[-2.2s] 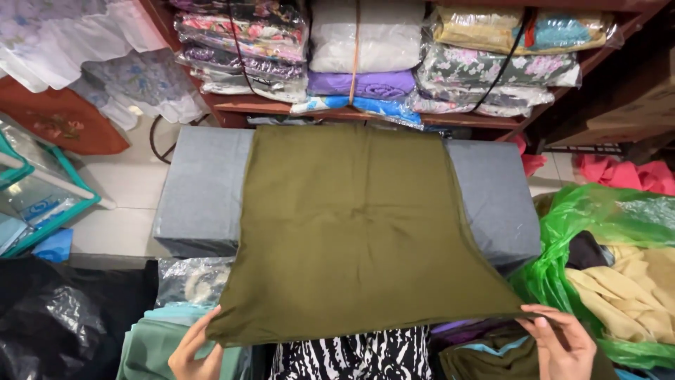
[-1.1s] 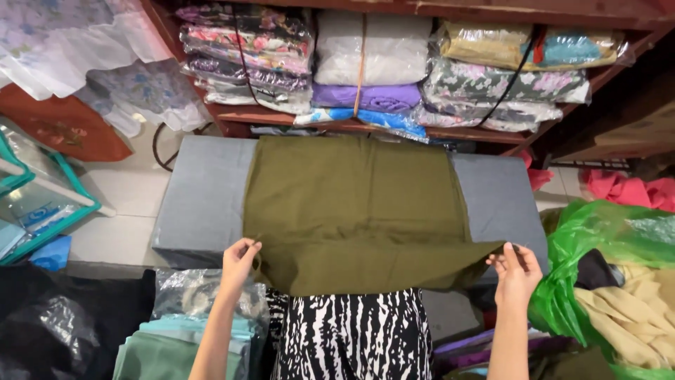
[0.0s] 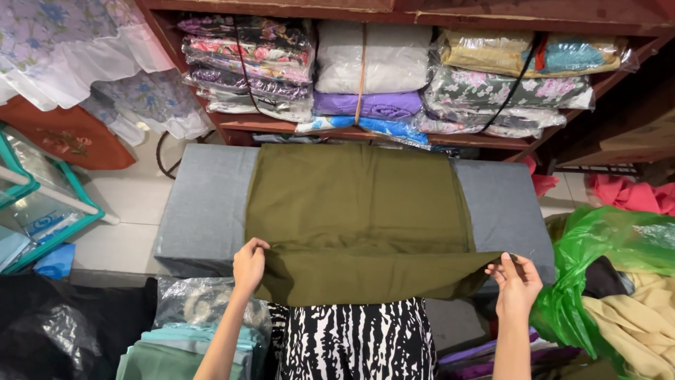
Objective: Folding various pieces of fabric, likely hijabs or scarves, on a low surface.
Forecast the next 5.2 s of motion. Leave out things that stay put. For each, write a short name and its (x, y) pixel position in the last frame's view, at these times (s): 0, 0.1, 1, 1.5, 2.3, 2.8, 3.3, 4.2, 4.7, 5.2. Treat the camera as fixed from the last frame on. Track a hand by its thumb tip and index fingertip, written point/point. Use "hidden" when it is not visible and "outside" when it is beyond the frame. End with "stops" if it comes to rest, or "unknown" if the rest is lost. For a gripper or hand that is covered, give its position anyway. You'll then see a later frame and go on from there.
left hand: (256, 251)/(268, 250) (257, 251)/(270, 247) (277, 258)/(275, 255) (284, 255)/(282, 250) (269, 258)/(272, 246) (268, 256)/(262, 257) (257, 257)/(259, 252) (258, 275)/(261, 257) (252, 256)/(253, 264) (284, 243)/(282, 239)

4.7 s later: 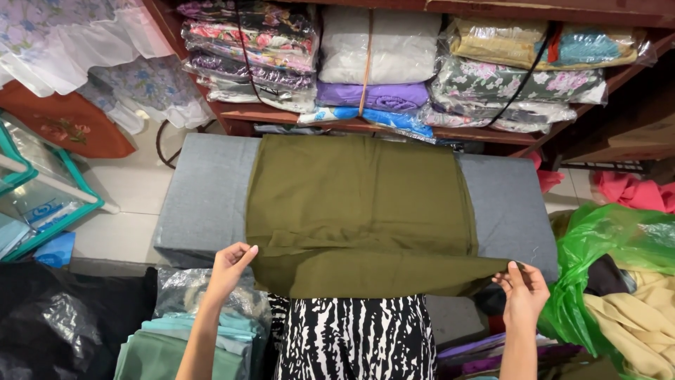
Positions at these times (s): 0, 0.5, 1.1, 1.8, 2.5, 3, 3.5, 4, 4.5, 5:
olive green scarf: (364, 220) (365, 223) (363, 223) (365, 222) (363, 223) (364, 223) (364, 222) (365, 217) (371, 168) (380, 49)
left hand: (254, 250)/(255, 258) (286, 237)/(284, 233) (284, 247)/(276, 244) (268, 237)/(261, 236) (287, 242)/(279, 233) (281, 236)/(284, 229) (278, 230)/(270, 229) (255, 210)/(254, 202) (217, 88)/(218, 84) outside
right hand: (513, 264)/(515, 263) (515, 267)/(517, 265) (514, 266)/(516, 264) (516, 265)/(517, 263) (513, 266)/(514, 264) (513, 265)/(516, 264) (512, 265)/(514, 264) (508, 255)/(510, 256) (546, 127)/(558, 128) outside/(665, 53)

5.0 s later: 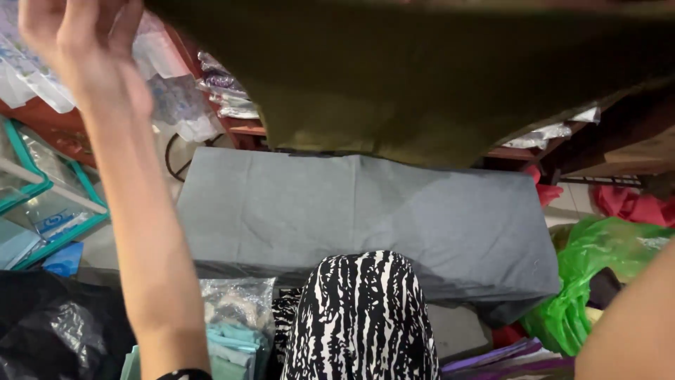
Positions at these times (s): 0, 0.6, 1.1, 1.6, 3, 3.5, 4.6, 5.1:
olive green scarf: (385, 69) (369, 215) (372, 247) (368, 265) (371, 244) (370, 227) (369, 219) (370, 215)
left hand: outside (191, 282)/(190, 276) (165, 351)/(164, 344) (147, 340)/(146, 332) (275, 186)/(264, 188) (249, 163)/(244, 159) (263, 177)/(247, 180) (261, 229)/(258, 240)
right hand: outside/(662, 75) (578, 323)/(579, 317) outside outside/(619, 372) (465, 200)/(473, 198) (498, 183)/(503, 177) (468, 192)/(485, 192) (468, 245)/(481, 256)

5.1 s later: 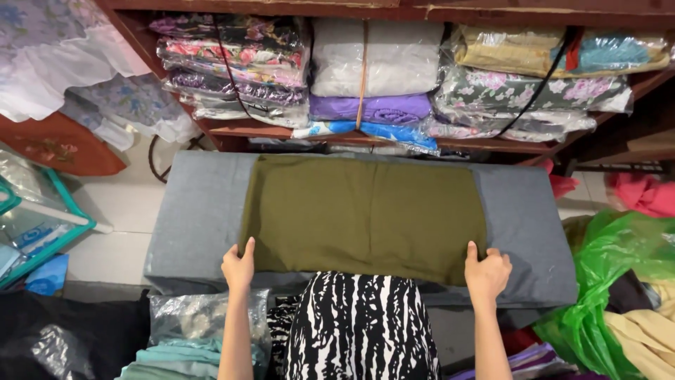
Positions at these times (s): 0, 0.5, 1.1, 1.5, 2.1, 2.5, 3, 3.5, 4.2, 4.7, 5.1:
left hand: (250, 238)/(249, 250) (234, 224)/(236, 238) (229, 257)/(237, 268) (237, 263)/(237, 271) (250, 279)/(246, 274) (240, 277)/(239, 276) (245, 278)/(240, 271) (239, 276)/(235, 267) (253, 280)/(247, 281) (254, 281)/(250, 285) (241, 281)/(242, 282)
right hand: (473, 245)/(487, 256) (479, 240)/(482, 249) (502, 258)/(501, 261) (505, 255)/(510, 260) (488, 279)/(499, 287) (507, 287)/(510, 289) (495, 292)/(501, 295) (496, 291)/(501, 298) (481, 292)/(497, 295) (481, 289)/(490, 295) (496, 284)/(488, 286)

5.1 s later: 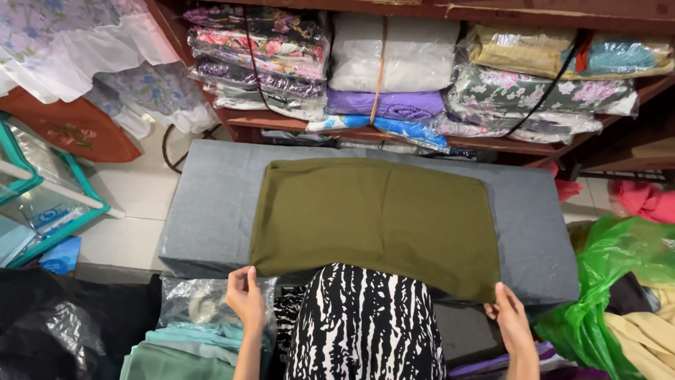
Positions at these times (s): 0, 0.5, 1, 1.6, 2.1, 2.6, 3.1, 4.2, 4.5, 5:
olive green scarf: (378, 220) (377, 220) (376, 221) (375, 222) (376, 221) (376, 219) (377, 237) (332, 228) (324, 240) (313, 237)
left hand: (251, 269)/(251, 271) (247, 268)/(248, 268) (237, 266)/(238, 267) (232, 266)/(231, 266) (258, 270)/(243, 261) (245, 272)/(250, 257) (240, 300)/(245, 285) (293, 276)/(300, 262) (273, 296)/(281, 284) (264, 285)/(269, 284)
right hand: (498, 285)/(490, 287) (504, 285)/(494, 296) (512, 291)/(506, 292) (509, 291)/(509, 294) (483, 312)/(496, 285) (508, 299)/(503, 281) (518, 329)/(517, 304) (305, 251)/(293, 256) (306, 220)/(301, 218) (271, 198)/(259, 196)

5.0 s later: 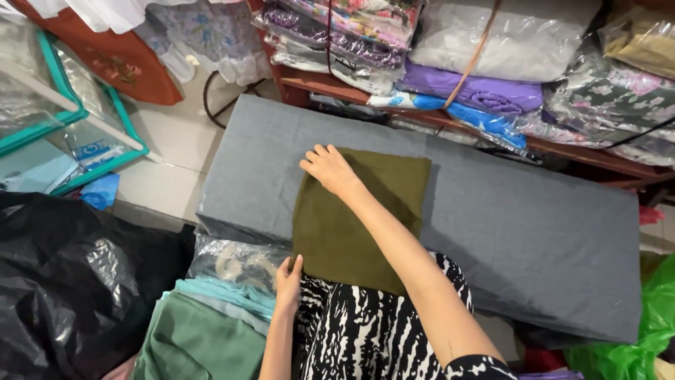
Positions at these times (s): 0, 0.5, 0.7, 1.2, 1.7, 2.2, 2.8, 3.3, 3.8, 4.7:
olive green scarf: (356, 220) (354, 224) (352, 205) (449, 150) (414, 248) (414, 243) (490, 325) outside outside outside
left hand: (299, 259)/(303, 258) (296, 255)/(277, 237) (279, 201)/(272, 189) (336, 191)/(361, 178) (333, 300)/(344, 299) (353, 274)/(352, 270) (390, 276)/(397, 266) outside outside outside
right hand: (320, 171)/(309, 167) (339, 166)/(328, 162) (400, 144)/(394, 142) (593, 201)/(582, 186) (490, 327)/(480, 312) (479, 292)/(488, 296) outside/(608, 366) outside outside outside

